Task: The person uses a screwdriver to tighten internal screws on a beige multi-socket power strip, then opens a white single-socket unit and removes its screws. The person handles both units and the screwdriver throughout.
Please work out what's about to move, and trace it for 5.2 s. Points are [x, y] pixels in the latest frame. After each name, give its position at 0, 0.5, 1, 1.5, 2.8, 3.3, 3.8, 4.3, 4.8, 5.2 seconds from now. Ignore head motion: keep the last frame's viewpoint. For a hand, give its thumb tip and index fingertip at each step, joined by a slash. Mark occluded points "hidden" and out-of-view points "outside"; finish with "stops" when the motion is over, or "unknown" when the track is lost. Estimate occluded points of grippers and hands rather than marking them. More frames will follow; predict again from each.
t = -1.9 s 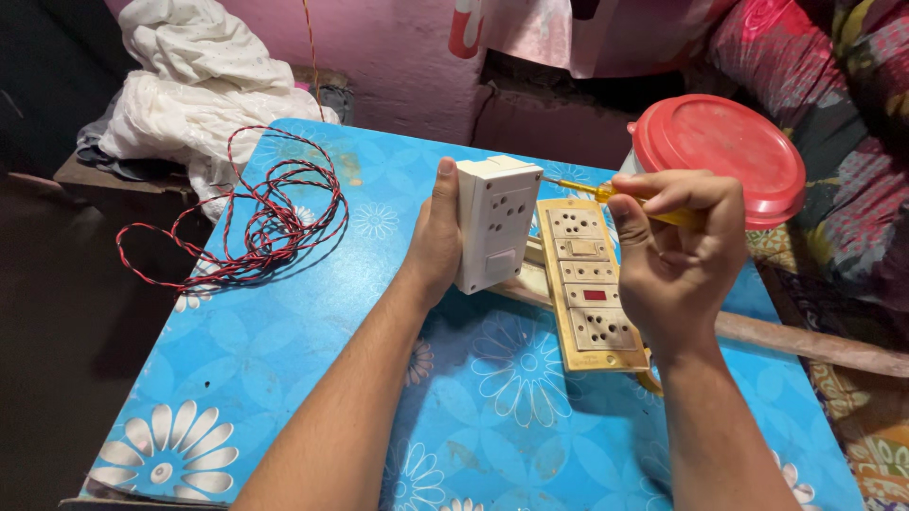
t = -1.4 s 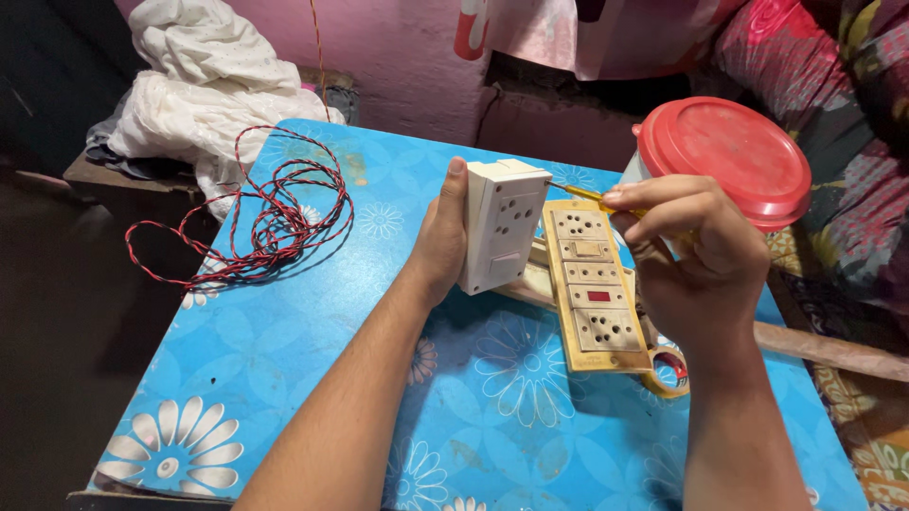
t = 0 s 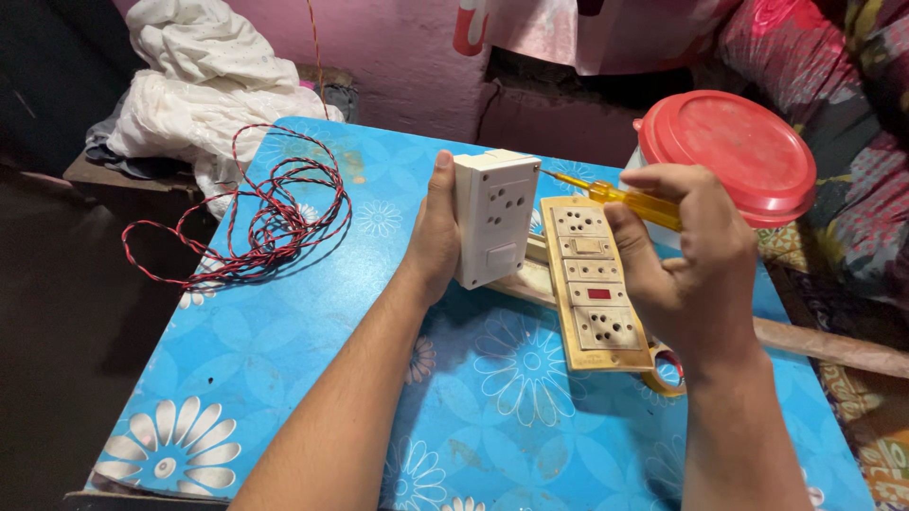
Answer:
yellow screwdriver: [619, 199] [620, 203] [629, 204] [626, 205] [631, 206] [633, 210] [630, 209] [626, 203] [605, 213] [659, 198]
small metal screw: [537, 168] [543, 173] [549, 183] [548, 178] [545, 172] [549, 177] [547, 180] [546, 177] [537, 162] [543, 169]
small metal screw: [484, 176] [494, 181] [506, 190] [502, 186] [498, 181] [502, 186] [501, 187] [499, 183] [483, 172] [490, 178]
right hand: [611, 201]/[639, 190] [627, 202]/[637, 205] [636, 202]/[644, 192] [623, 205]/[630, 192] [624, 204]/[661, 155] [632, 192]/[674, 157] [637, 185]/[670, 158] [611, 205]/[642, 173] [600, 230]/[601, 218] [656, 194]/[700, 183]

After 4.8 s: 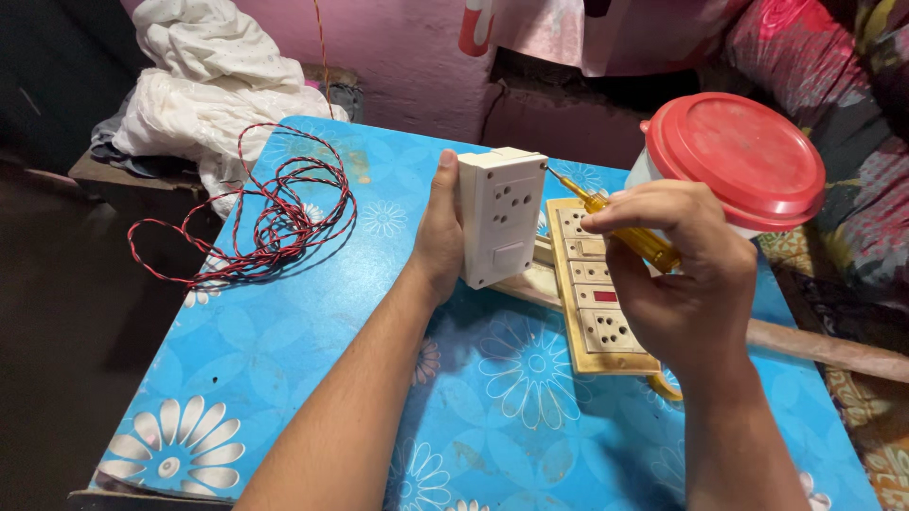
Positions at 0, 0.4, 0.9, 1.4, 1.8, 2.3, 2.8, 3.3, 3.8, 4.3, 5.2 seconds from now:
yellow screwdriver: [612, 217] [666, 203] [586, 227] [590, 229] [600, 218] [584, 232] [587, 228] [586, 228] [583, 228] [586, 232] [582, 222]
small metal screw: [544, 166] [548, 172] [552, 176] [555, 181] [557, 184] [547, 177] [548, 180] [552, 180] [551, 181] [553, 189] [552, 180]
small metal screw: [489, 175] [496, 181] [498, 185] [503, 189] [510, 193] [500, 188] [501, 190] [507, 192] [506, 193] [511, 202] [506, 193]
left hand: [451, 163]/[517, 182] [455, 164]/[514, 177] [459, 166]/[523, 182] stops
right hand: [606, 234]/[608, 222] [664, 199]/[708, 188] [573, 237]/[613, 229] [572, 232]/[612, 228] [601, 213]/[629, 206] [577, 244]/[602, 227] [580, 237]/[612, 218] [583, 235]/[604, 224] [585, 215]/[604, 221] [581, 239]/[595, 215] [585, 234]/[595, 210]

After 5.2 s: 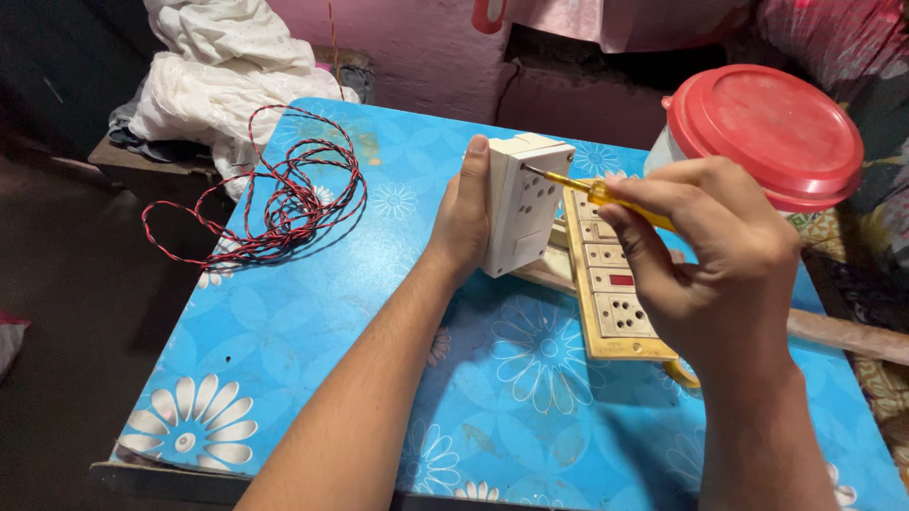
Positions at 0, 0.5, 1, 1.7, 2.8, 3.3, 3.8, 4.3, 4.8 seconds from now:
yellow screwdriver: [604, 196] [603, 200] [592, 203] [600, 208] [591, 215] stops
right hand: [607, 208]/[617, 183] [607, 193]/[612, 180] [588, 217]/[595, 189] [600, 214]/[614, 209] [587, 215]/[598, 213] [600, 221]/[614, 195] [587, 217]/[603, 198] [591, 225]/[591, 208] [586, 223]/[606, 203]

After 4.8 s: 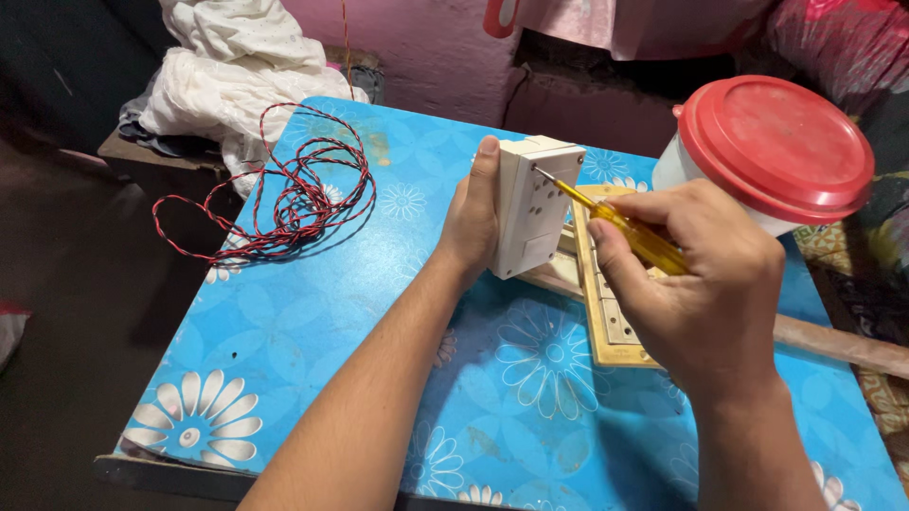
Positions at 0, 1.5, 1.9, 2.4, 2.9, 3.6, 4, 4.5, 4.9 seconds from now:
yellow screwdriver: [611, 220] [622, 226] [631, 227] [633, 220] [627, 214] [629, 223] stops
small metal screw: [535, 168] [547, 175] [554, 183] [551, 178] stops
left hand: [488, 147]/[545, 160] [501, 152]/[549, 176] [509, 155]/[555, 177] [505, 154]/[552, 175] [501, 153]/[551, 174] [501, 151]/[554, 175] [499, 150]/[547, 175] stops
right hand: [600, 227]/[621, 207] [607, 236]/[619, 204] [635, 209]/[639, 211] [634, 211]/[625, 230] [620, 228]/[630, 189] [622, 230]/[634, 204] [616, 213]/[625, 208] [616, 241]/[637, 210] [608, 229]/[625, 210]

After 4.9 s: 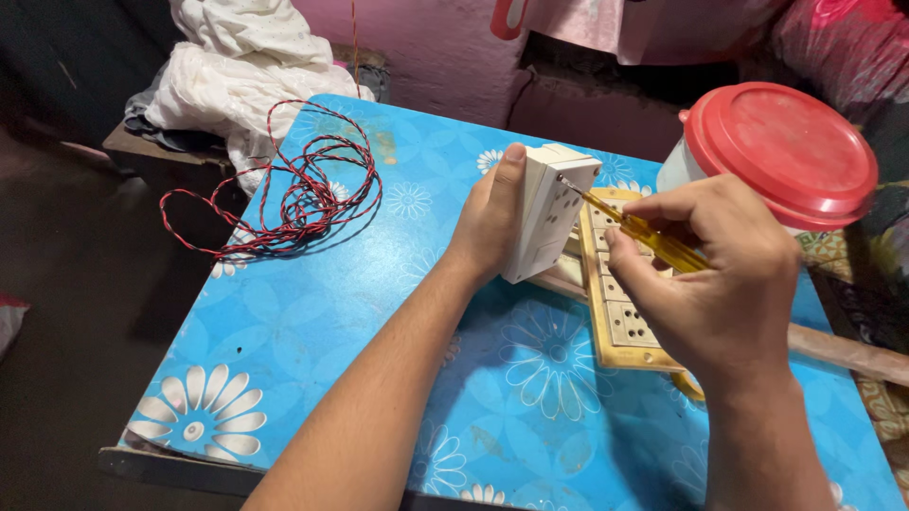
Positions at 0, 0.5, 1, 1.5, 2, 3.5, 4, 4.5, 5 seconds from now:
white single-socket unit: [550, 212] [549, 211] [550, 212] [551, 211] [549, 210] [569, 215] [562, 217] [576, 228] [578, 230]
yellow screwdriver: [638, 227] [636, 224] [638, 223] [638, 228] [633, 231] [654, 200] [728, 217] [714, 199] [716, 200]
small metal screw: hidden hidden hidden hidden hidden hidden [614, 160] [640, 185] [642, 197]
left hand: [515, 150]/[555, 177] [513, 150]/[556, 177] [515, 150]/[558, 176] [514, 149]/[556, 175] [514, 149]/[552, 170] [528, 158]/[570, 180] [510, 145]/[580, 170] [533, 154]/[586, 178] [544, 160]/[590, 188]
right hand: [622, 230]/[640, 211] [628, 235]/[648, 212] [628, 227]/[649, 217] [625, 227]/[639, 208] [617, 234]/[635, 215] [622, 204]/[626, 209] [709, 196]/[696, 198] [653, 192]/[655, 207] [647, 192]/[647, 201]

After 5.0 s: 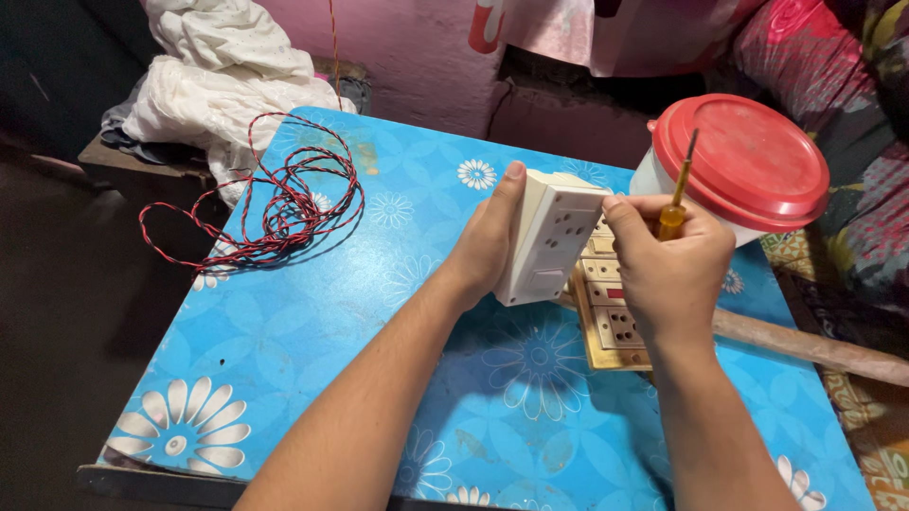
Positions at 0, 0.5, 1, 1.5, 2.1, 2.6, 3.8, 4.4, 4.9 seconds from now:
white single-socket unit: [550, 237] [554, 236] [516, 203] [414, 153] [426, 153] [441, 169] [479, 184] [448, 185] [428, 176]
yellow screwdriver: [675, 206] [654, 208] [605, 211] [480, 290] [504, 280] [544, 249] [604, 218] [580, 248] [561, 242]
small metal screw: [605, 204] hidden hidden hidden [451, 307] stops
left hand: [513, 170]/[560, 197] [526, 175]/[556, 205] [458, 141]/[528, 159] [323, 133]/[388, 109] [338, 128]/[414, 112] [363, 126]/[464, 125] [417, 140]/[471, 119] [350, 127]/[463, 122] [332, 124]/[437, 115]
right hand: [612, 199]/[613, 208] [615, 201]/[605, 221] [590, 232]/[592, 249] [472, 306]/[486, 309] [491, 299]/[500, 309] [553, 269]/[522, 253] [610, 212]/[639, 197] [580, 242]/[587, 238] [560, 238]/[577, 236]

